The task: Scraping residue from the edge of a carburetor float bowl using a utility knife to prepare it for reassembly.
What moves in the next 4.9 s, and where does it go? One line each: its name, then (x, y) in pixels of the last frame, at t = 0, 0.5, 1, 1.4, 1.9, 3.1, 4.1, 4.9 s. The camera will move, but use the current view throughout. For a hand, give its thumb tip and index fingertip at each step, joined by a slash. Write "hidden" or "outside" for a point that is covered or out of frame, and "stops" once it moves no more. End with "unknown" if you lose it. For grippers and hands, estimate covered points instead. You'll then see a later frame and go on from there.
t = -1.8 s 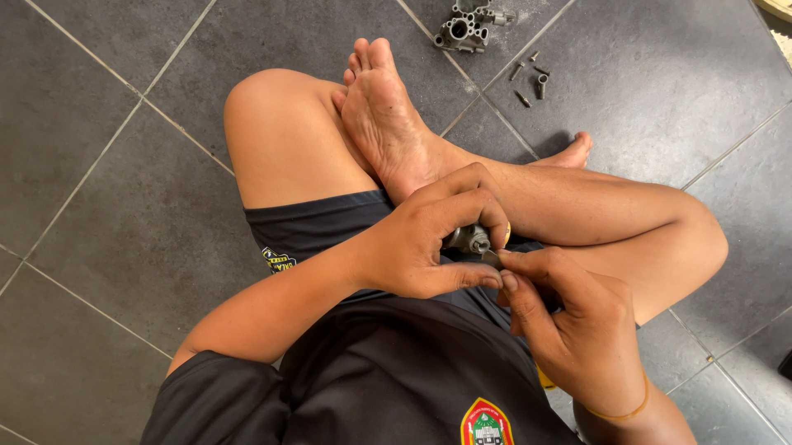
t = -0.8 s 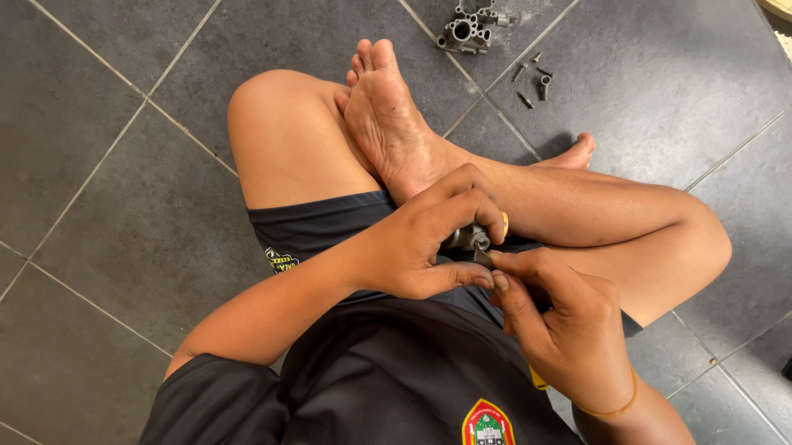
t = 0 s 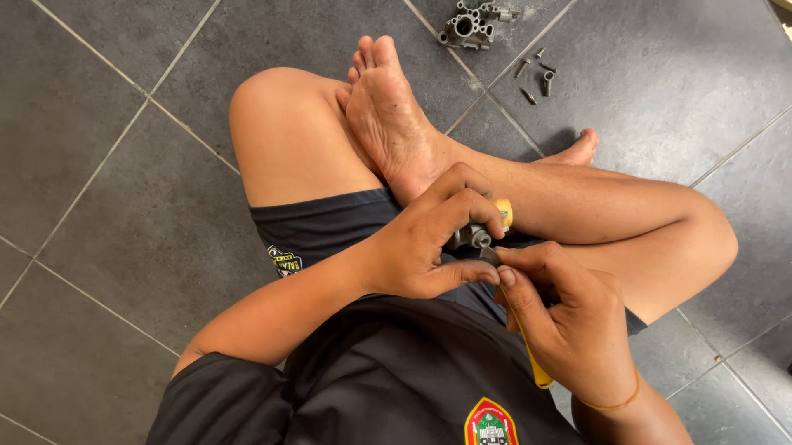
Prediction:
gray metal carburetor part with yellow float: (476, 235) (480, 235) (479, 234) (481, 235) (479, 230) (449, 213) (477, 261) (462, 165)
yellow utility knife: (517, 320) (518, 320) (520, 321) (518, 321) (516, 314) (538, 264) (521, 206) (553, 206)
left hand: (500, 277)/(500, 233) (499, 279)/(504, 235) (503, 279)/(502, 231) (499, 276)/(502, 232) (497, 269)/(499, 229) (436, 220)/(440, 188) (483, 265)/(512, 239) (482, 188)/(496, 146)
right hand: (504, 272)/(498, 266) (505, 274)/(498, 270) (508, 272)/(501, 268) (506, 271)/(500, 273) (499, 264)/(495, 266) (534, 237)/(534, 228) (509, 206)/(507, 182) (554, 199)/(544, 186)

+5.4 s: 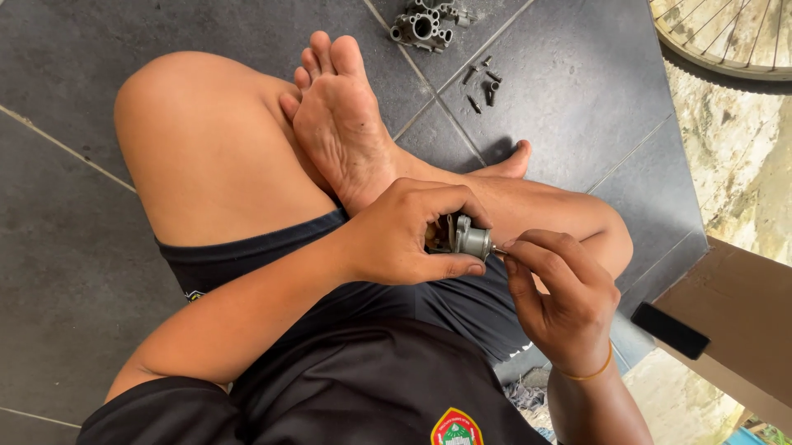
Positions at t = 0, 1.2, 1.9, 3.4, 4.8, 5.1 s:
gray metal carburetor part with yellow float: (460, 236) (460, 245) (457, 243) (477, 257) (512, 298) (515, 297)
yellow utility knife: (517, 256) (517, 271) (513, 274) (530, 319) (529, 320) (541, 330)
left hand: (483, 271)/(483, 231) (487, 276)/(483, 248) (485, 272)/(479, 250) (484, 293)/(507, 238) (525, 342)/(544, 285) (526, 339)/(544, 286)
right hand: (517, 248)/(507, 249) (510, 259)/(504, 266) (498, 255)/(495, 265) (536, 290)/(527, 287) (520, 320)/(514, 311) (538, 329)/(528, 322)

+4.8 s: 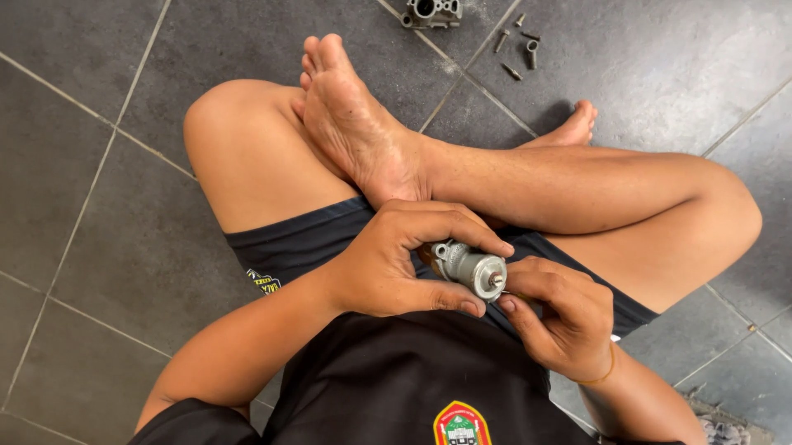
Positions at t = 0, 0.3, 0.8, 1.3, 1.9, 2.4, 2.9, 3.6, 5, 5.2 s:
gray metal carburetor part with yellow float: (468, 267) (470, 266) (460, 272) (447, 269) (425, 205) (442, 184) (451, 192) (438, 212) stops
yellow utility knife: (520, 299) (530, 309) (515, 304) (518, 314) (492, 260) (481, 218) (505, 218) hidden hidden hidden
left hand: (484, 317)/(506, 252) (486, 313)/(505, 253) (476, 323)/(494, 262) (459, 315)/(482, 250) (445, 225)/(445, 185) (459, 192)/(453, 162) (470, 206)/(470, 173) (468, 232)/(466, 203) stops
right hand: (506, 297)/(504, 289) (524, 308)/(518, 301) (512, 304)/(509, 294) (514, 313)/(510, 303) (464, 248)/(466, 239) (458, 204)/(465, 196) (475, 205)/(471, 204) (471, 212)/(472, 216) (466, 217)/(469, 225) (466, 214)/(473, 224)

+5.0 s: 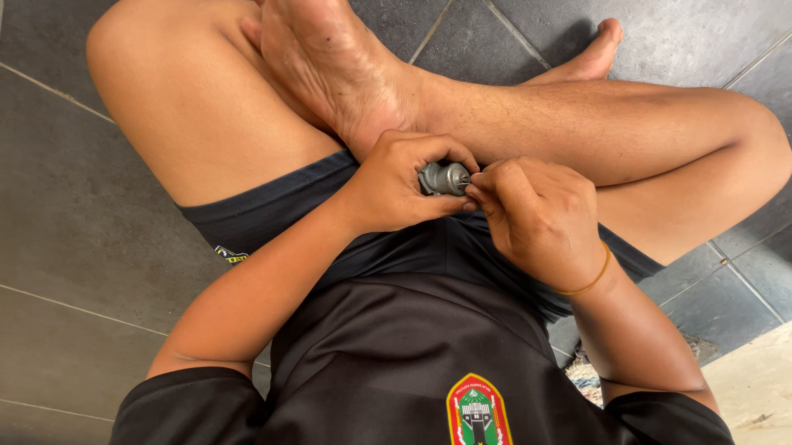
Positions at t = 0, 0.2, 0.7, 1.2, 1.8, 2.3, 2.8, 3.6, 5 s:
gray metal carburetor part with yellow float: (443, 179) (444, 178) (444, 174) (444, 178) (443, 183) (419, 240) (412, 294) (424, 287) (416, 280)
yellow utility knife: hidden hidden hidden (529, 204) (529, 260) (529, 304) (488, 340) (495, 329) (485, 328)
left hand: (481, 202)/(481, 171) (482, 199)/(483, 168) (483, 199)/(481, 169) (480, 199)/(478, 171) (479, 208)/(482, 175) (439, 269)/(453, 230) (439, 336)/(450, 284) (455, 316)/(445, 271) (450, 330)/(449, 277)
right hand: (482, 177)/(485, 187) (482, 174)/(490, 185) (483, 175)/(492, 185) (482, 177)/(493, 191) (484, 184)/(487, 184) (523, 317)/(527, 273) (493, 361)/(490, 336) (491, 349)/(489, 332) (487, 348)/(476, 326)

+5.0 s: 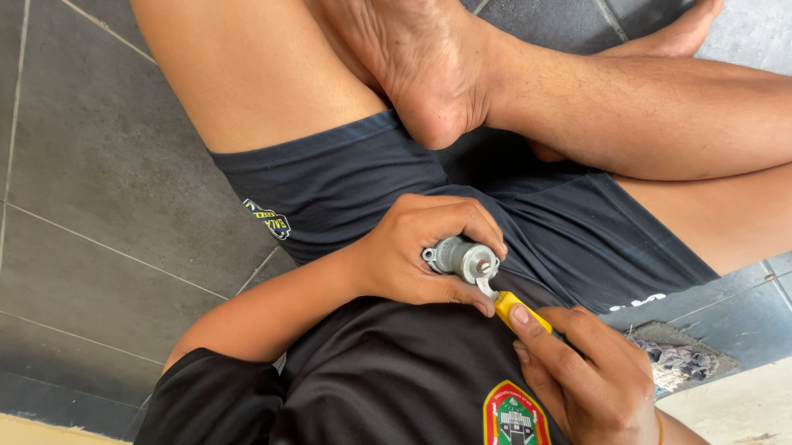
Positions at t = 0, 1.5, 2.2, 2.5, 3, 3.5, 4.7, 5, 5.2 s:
left hand: (493, 317)/(498, 258) (483, 317)/(488, 267) (483, 316)/(485, 266) (482, 316)/(484, 268) (478, 318)/(479, 272) (483, 321)/(490, 262) (485, 319)/(484, 270) stops
right hand: (525, 340)/(516, 315) (516, 341)/(504, 313) (517, 338)/(503, 314) (515, 338)/(502, 313) (512, 347)/(497, 316) (520, 347)/(517, 306) (519, 333)/(516, 282) (516, 331)/(513, 279) (518, 334)/(508, 280)

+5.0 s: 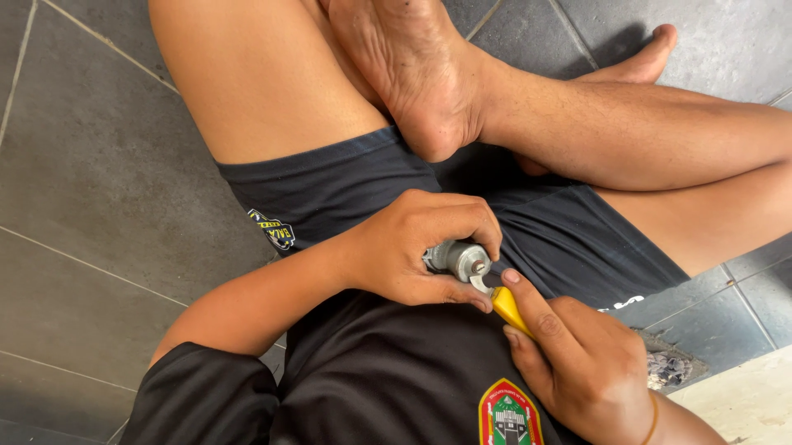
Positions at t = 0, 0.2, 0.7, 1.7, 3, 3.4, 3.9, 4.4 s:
gray metal carburetor part with yellow float: (455, 258) (457, 260) (455, 254) (451, 246) (462, 231) (460, 155) (401, 98) (414, 91)
yellow utility knife: (516, 314) (518, 314) (518, 309) (516, 295) (523, 274) (538, 209) (485, 129) (471, 133)
left hand: (493, 307)/(489, 261) (490, 312)/(490, 260) (491, 304)/(488, 253) (491, 290)/(482, 249) (469, 262)/(483, 222) (477, 177)/(477, 140) (429, 125)/(419, 85) (436, 118)/(431, 79)
right hand: (516, 325)/(512, 275) (518, 328)/(508, 276) (516, 321)/(506, 271) (512, 309)/(504, 260) (522, 286)/(515, 241) (532, 221)/(534, 179) (475, 144)/(479, 103) (470, 148)/(470, 111)

